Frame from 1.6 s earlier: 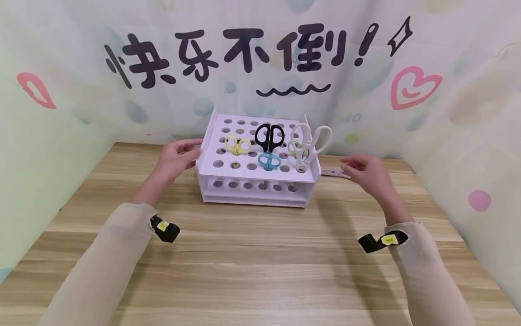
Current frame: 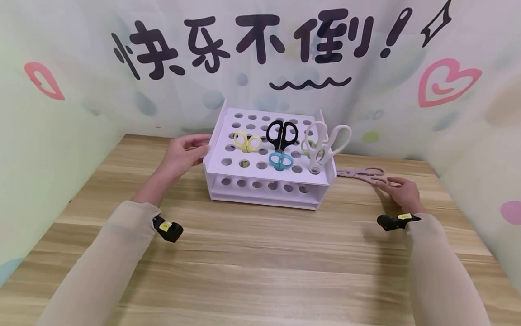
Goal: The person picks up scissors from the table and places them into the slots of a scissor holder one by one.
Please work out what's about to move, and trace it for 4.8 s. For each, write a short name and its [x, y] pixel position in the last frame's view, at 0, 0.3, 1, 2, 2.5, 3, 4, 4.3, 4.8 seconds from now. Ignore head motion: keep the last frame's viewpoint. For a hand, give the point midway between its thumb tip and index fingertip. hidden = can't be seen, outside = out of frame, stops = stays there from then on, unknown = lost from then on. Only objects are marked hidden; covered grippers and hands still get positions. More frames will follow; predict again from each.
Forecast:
large dusty pink scissors: [357, 175] [358, 175] [358, 175] [362, 177] [363, 173] [363, 165] [368, 163] [371, 166] [364, 177]
right hand: [381, 180] [378, 180] [376, 182] [385, 184] [388, 178] [389, 169] [397, 155] [404, 154] [399, 159]

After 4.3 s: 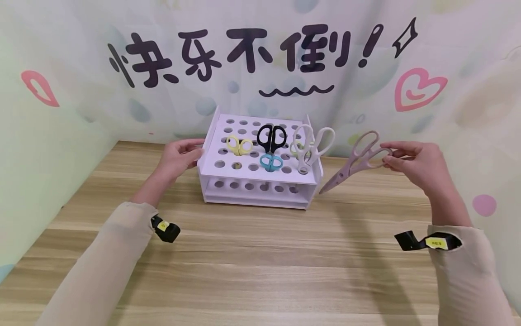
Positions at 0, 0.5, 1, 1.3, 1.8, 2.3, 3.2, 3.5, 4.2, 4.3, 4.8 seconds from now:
large dusty pink scissors: [353, 165] [346, 174] [323, 177] [304, 176] [275, 164] [257, 139] [248, 138] [241, 148] [236, 156] stops
right hand: [382, 153] [376, 157] [352, 159] [333, 154] [301, 139] [284, 111] [268, 110] [261, 116] [247, 123] stops

